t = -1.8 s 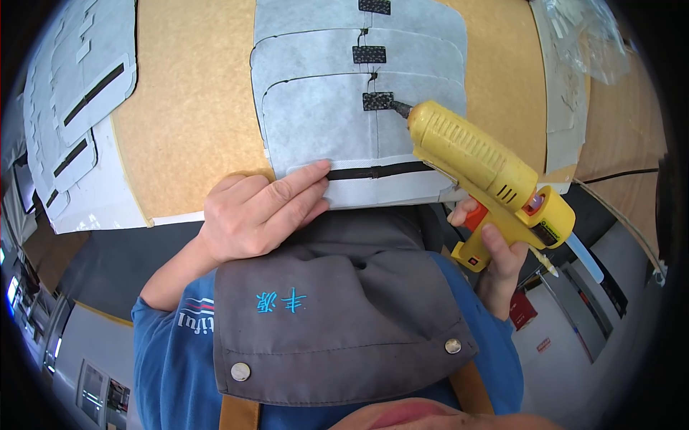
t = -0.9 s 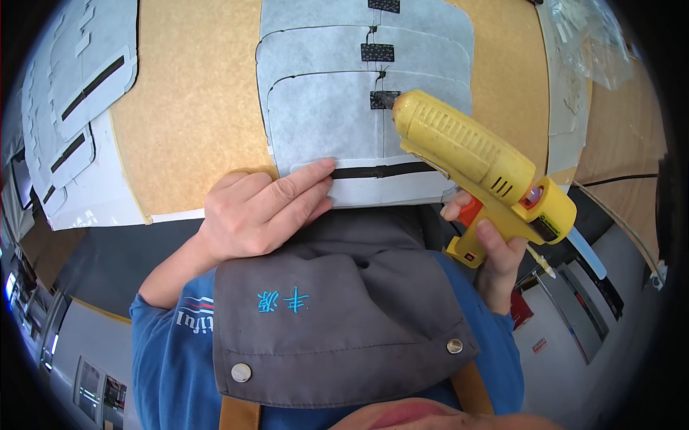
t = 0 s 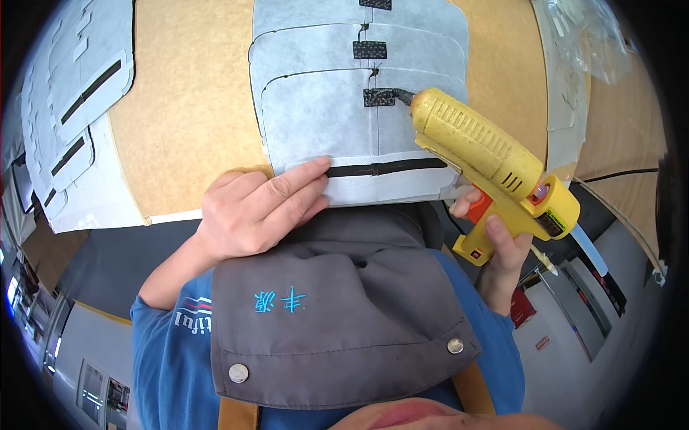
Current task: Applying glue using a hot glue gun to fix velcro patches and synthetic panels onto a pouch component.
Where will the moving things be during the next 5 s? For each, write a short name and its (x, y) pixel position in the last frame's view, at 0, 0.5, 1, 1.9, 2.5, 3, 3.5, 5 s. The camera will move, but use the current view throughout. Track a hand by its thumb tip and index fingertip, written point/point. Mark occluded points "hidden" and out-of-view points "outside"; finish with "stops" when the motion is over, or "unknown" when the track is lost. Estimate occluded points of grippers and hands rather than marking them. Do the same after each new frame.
yellow hot glue gun: (502, 172) (496, 183) (488, 182) (499, 172) (521, 169) (571, 145) (571, 151) (570, 140)
bunch of small white patches: hidden hidden hidden hidden hidden hidden (300, 180) (336, 188)
left hand: (312, 195)/(312, 179) (312, 193)/(313, 178) (316, 193)/(317, 179) (313, 190)/(313, 181) (301, 186)/(306, 175) (231, 174)/(238, 149) (291, 216)/(327, 104) (335, 183)/(367, 108)
right hand: (484, 221)/(484, 172) (482, 230)/(482, 180) (474, 230)/(476, 174) (484, 219)/(482, 170) (508, 207)/(489, 167) (576, 154)/(562, 127) (552, 170)/(538, 180) (366, 179)/(379, 161)

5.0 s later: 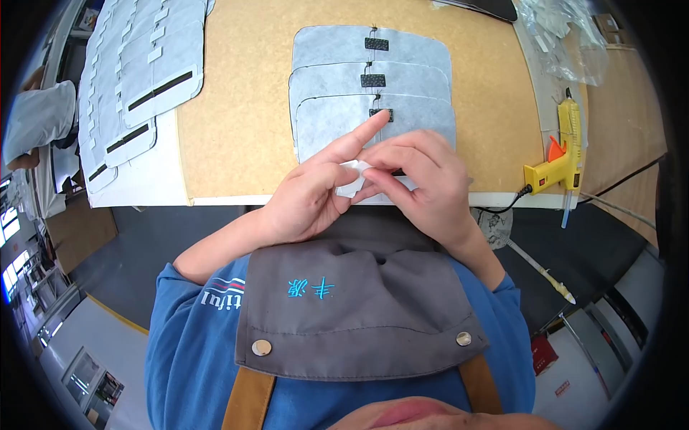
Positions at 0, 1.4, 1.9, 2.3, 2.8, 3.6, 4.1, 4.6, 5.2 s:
small white rectangular patch: (356, 169) (382, 115) stops
left hand: (346, 175)/(375, 125) (351, 147)/(368, 124) (345, 146)/(375, 120) (342, 146)/(373, 119) (343, 145)/(374, 116) (351, 140)/(375, 120) stops
right hand: (371, 176)/(378, 157) (398, 128)/(409, 130) (400, 150)/(405, 121) (394, 159)/(387, 123) (392, 160)/(394, 114) (389, 152)/(387, 116) (386, 147)/(392, 109) (384, 156)/(385, 120) (393, 153)/(397, 118)

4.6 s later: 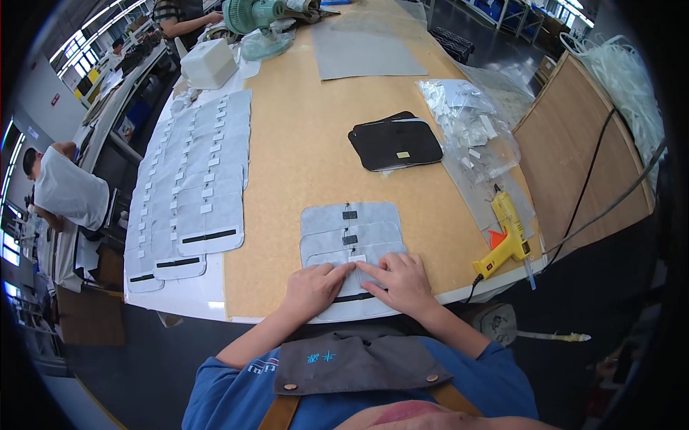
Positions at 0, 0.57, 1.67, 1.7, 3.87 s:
yellow hot glue gun: (510, 231) (510, 231) (521, 222) (522, 223) (406, 256)
left hand: (343, 278)/(352, 265) (342, 277)/(351, 264) (332, 262)/(327, 260) (332, 262)/(327, 261) unknown
right hand: (366, 287)/(362, 263) (371, 284)/(369, 260) (517, 245)/(514, 246) (519, 246)/(516, 247) (423, 293)/(413, 262)

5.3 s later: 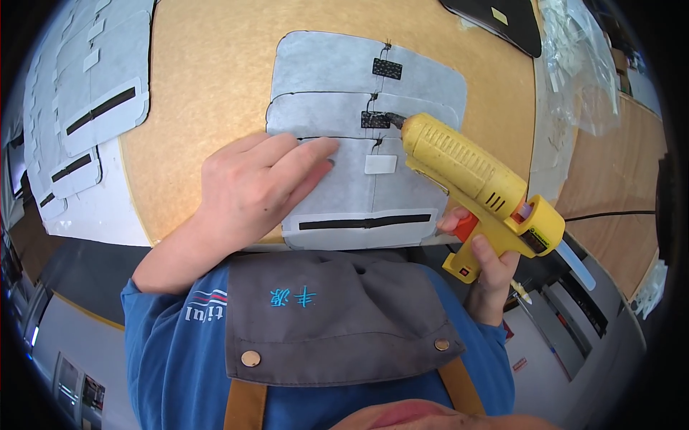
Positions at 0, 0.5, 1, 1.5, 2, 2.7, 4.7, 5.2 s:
yellow hot glue gun: (484, 192) (484, 199) (471, 202) (482, 202) (475, 198) (487, 195) (486, 205) (484, 194)
right hand: (472, 242)/(472, 191) (470, 248)/(471, 199) (458, 250)/(463, 199) (467, 249)/(470, 200) (461, 247)/(463, 194) (470, 243)/(470, 196) (468, 250)/(472, 199) (466, 243)/(468, 193)

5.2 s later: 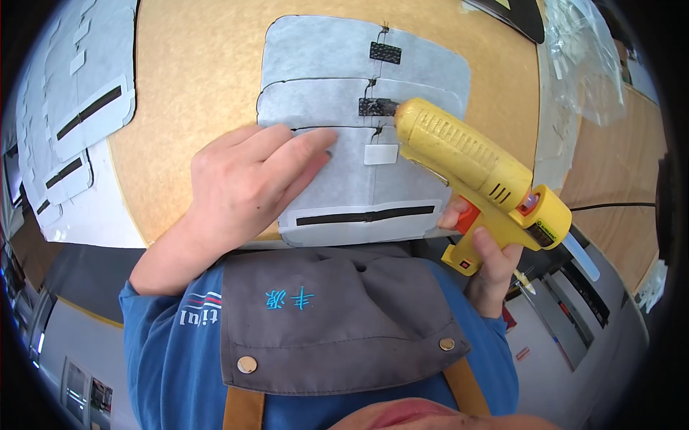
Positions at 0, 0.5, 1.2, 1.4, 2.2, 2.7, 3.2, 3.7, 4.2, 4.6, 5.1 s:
yellow hot glue gun: (489, 184) (491, 183) (491, 183) (490, 181) (486, 190) (545, 195) (554, 181) (557, 199) stops
bunch of small white patches: hidden hidden hidden hidden hidden hidden (311, 180) (337, 197) (350, 200) (353, 201) (347, 195)
left hand: (312, 157)/(327, 137) (309, 155)/(326, 136) (305, 156)/(325, 136) (305, 156)/(325, 136) (305, 155)/(324, 134) (269, 160)/(282, 106) (298, 213)/(340, 119) (316, 236)/(378, 133) (336, 234)/(391, 135) (342, 230)/(391, 135) (342, 225)/(395, 137)
right hand: (471, 235)/(472, 183) (475, 231)/(476, 181) (474, 230)/(475, 182) (474, 229)/(475, 180) (472, 238)/(472, 187) (532, 216)/(509, 192) (557, 201)/(543, 175) (513, 207)/(517, 214) (369, 218)/(377, 207) (384, 221)/(385, 216) (385, 223)/(384, 221)

